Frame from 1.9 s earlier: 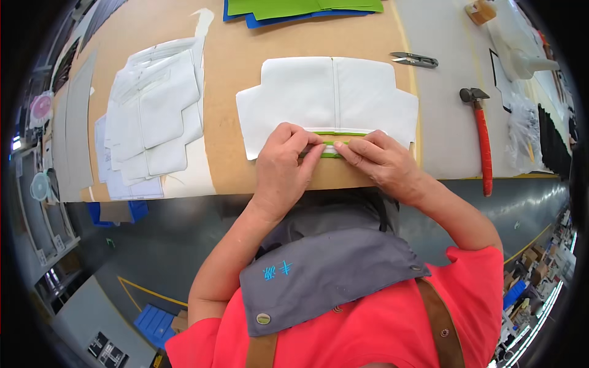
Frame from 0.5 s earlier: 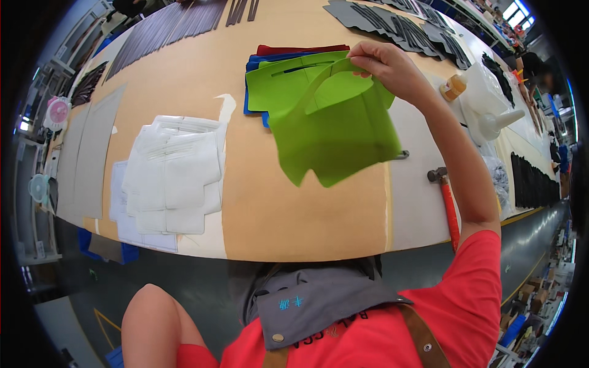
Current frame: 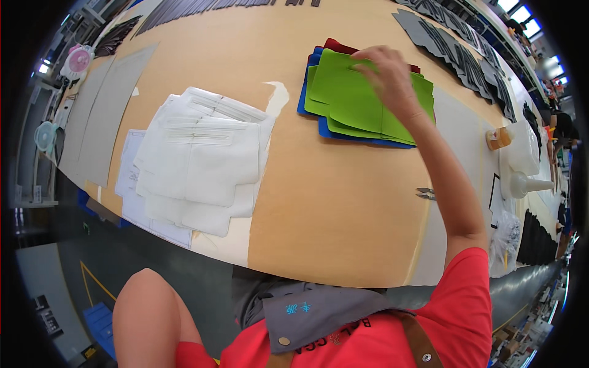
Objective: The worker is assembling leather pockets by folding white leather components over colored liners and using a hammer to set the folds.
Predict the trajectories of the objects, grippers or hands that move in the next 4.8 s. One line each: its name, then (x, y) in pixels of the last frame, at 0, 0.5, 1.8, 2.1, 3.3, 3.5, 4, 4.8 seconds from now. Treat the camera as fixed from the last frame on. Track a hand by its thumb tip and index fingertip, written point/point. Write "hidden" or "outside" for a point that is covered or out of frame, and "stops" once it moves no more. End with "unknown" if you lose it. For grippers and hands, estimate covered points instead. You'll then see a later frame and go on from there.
green and white leather panel: (196, 164) (200, 169) (164, 140) (320, 227) (343, 230) (342, 241) (342, 224) (344, 222)
right hand: (356, 68)/(355, 60) (245, 196)/(236, 188) (254, 127)/(238, 123) (369, 261)/(361, 260) (345, 192)/(359, 190) (343, 200)/(350, 191) (344, 234)/(349, 229) (333, 242)/(345, 233)

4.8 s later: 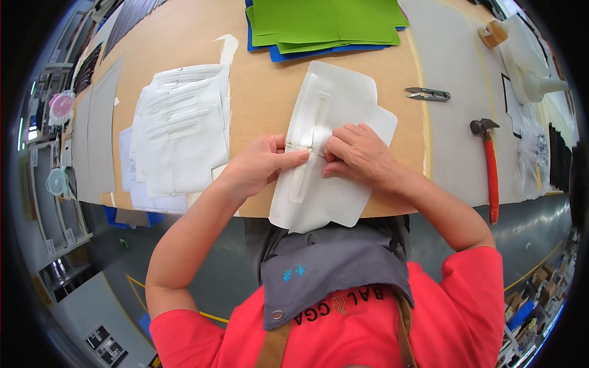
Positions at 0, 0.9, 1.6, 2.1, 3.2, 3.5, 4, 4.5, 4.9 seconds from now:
green and white leather panel: (331, 147) (332, 154) (334, 158) (335, 159) (344, 161) (342, 158) (337, 159) (348, 155) (346, 156)
metal thread snips: (428, 94) (419, 89) (343, 158) (330, 157) (369, 131) (370, 136) (359, 139) (359, 87) (348, 156)
left hand: (308, 153)/(309, 150) (299, 140)/(300, 145) (305, 147)/(304, 146) (307, 149)/(307, 147) (293, 141)/(298, 144) (288, 123)/(297, 133) (323, 104)/(320, 112) (305, 141)/(310, 135) (307, 147)/(312, 144)
right hand: (326, 172)/(336, 159) (421, 95)/(420, 78) (348, 162)/(346, 143) (336, 165)/(334, 147) (345, 120)/(358, 149) (344, 127)/(356, 150) (330, 132)/(353, 152) (335, 93)/(343, 109) (357, 165)/(342, 165)

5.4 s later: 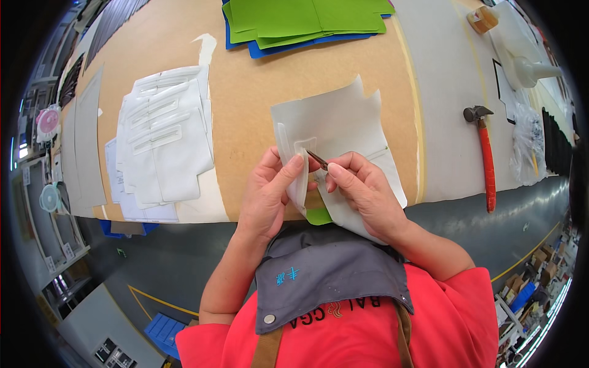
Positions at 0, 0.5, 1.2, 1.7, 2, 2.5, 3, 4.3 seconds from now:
green and white leather panel: (339, 152) (339, 153) (338, 153) (323, 149) (310, 148) (312, 143) (332, 141) (332, 144)
metal thread snips: (320, 161) (321, 161) (327, 159) (354, 142) (337, 106) (313, 91) (327, 188) (325, 190)
left hand: (297, 155)/(302, 150) (299, 156)/(304, 149) (296, 151)/(301, 144) (280, 142)/(289, 138) (266, 157)/(274, 151) (279, 175)/(290, 166) (297, 185)/(299, 171) (305, 194)/(303, 180)
right hand: (333, 166)/(323, 170) (333, 166)/(323, 170) (338, 168)/(331, 170) (332, 147)/(337, 159) (312, 111)/(329, 131) (316, 105)/(311, 117) (343, 190)/(336, 195) (339, 194)/(334, 200)

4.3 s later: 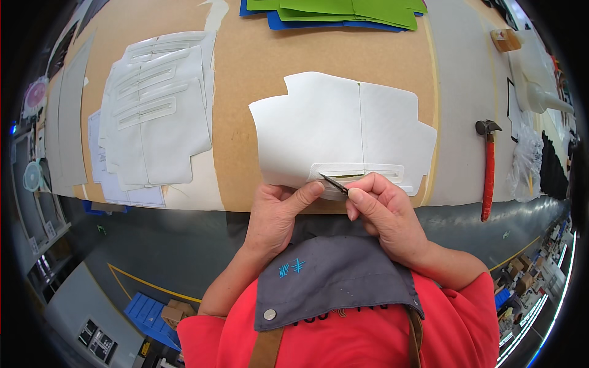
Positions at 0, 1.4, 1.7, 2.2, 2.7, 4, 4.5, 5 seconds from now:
green and white leather panel: (350, 136) (358, 163) (345, 158) (345, 177) stops
metal thread snips: (338, 185) (343, 94) (360, 92) (350, 112) (361, 148) (340, 163) stops
left hand: (316, 187)/(314, 171) (283, 155)/(257, 113) (301, 142)/(290, 115) (309, 166)/(309, 152) (312, 160)/(311, 146) (319, 167)/(317, 155) stops
right hand: (354, 191)/(346, 196) (341, 119)/(349, 109) (339, 111)/(349, 110) (334, 126)/(339, 126) (367, 158)/(350, 133) (355, 162)/(343, 170) (360, 164)/(352, 178) (355, 164)/(347, 173)

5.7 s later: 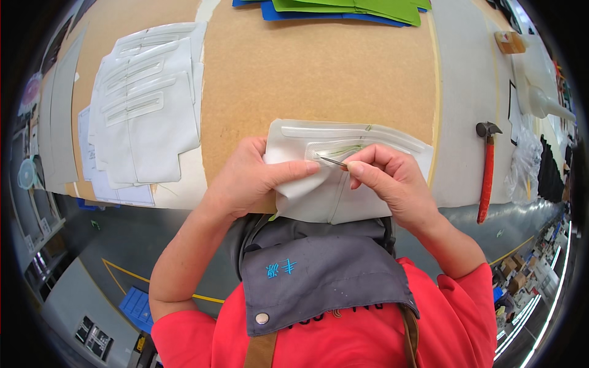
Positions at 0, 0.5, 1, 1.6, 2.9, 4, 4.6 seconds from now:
green and white leather panel: (341, 175) (339, 173) (338, 173) (345, 183) (342, 170) (342, 172) (329, 169)
metal thread snips: (336, 163) (353, 155) (350, 152) (347, 124) (357, 149) (359, 150) (412, 71)
left hand: (316, 166)/(313, 150) (314, 161)/(310, 145) (314, 165)/(310, 145) (315, 179)/(320, 156) (322, 169)/(320, 145) (326, 170)/(324, 144) (265, 154)/(260, 149)
right hand: (352, 165)/(347, 169) (354, 164)/(355, 148) (350, 162)/(349, 146) (336, 139)/(345, 133) (353, 152)/(360, 152) (354, 153)/(363, 149) (400, 155)/(403, 137)

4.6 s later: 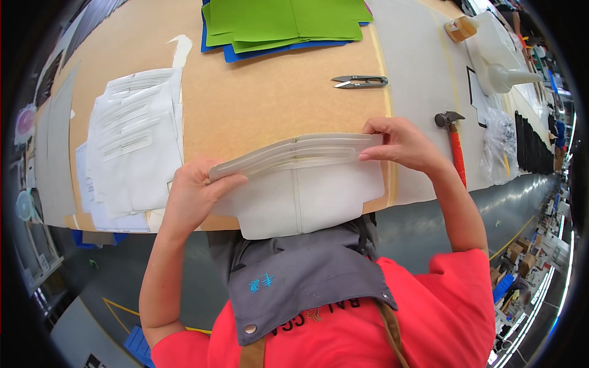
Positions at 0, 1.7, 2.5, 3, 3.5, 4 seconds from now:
green and white leather panel: (297, 184) (305, 171) stops
left hand: (239, 178)/(235, 174) (235, 137)/(230, 123) (255, 160)/(238, 149) (246, 152)/(242, 155) (242, 152)/(235, 151) (275, 134)/(262, 112)
right hand: (363, 161)/(364, 144) (384, 129)/(388, 116) (350, 145)/(361, 140) (350, 145)/(360, 141) (349, 146)/(361, 141) (364, 134)/(368, 131)

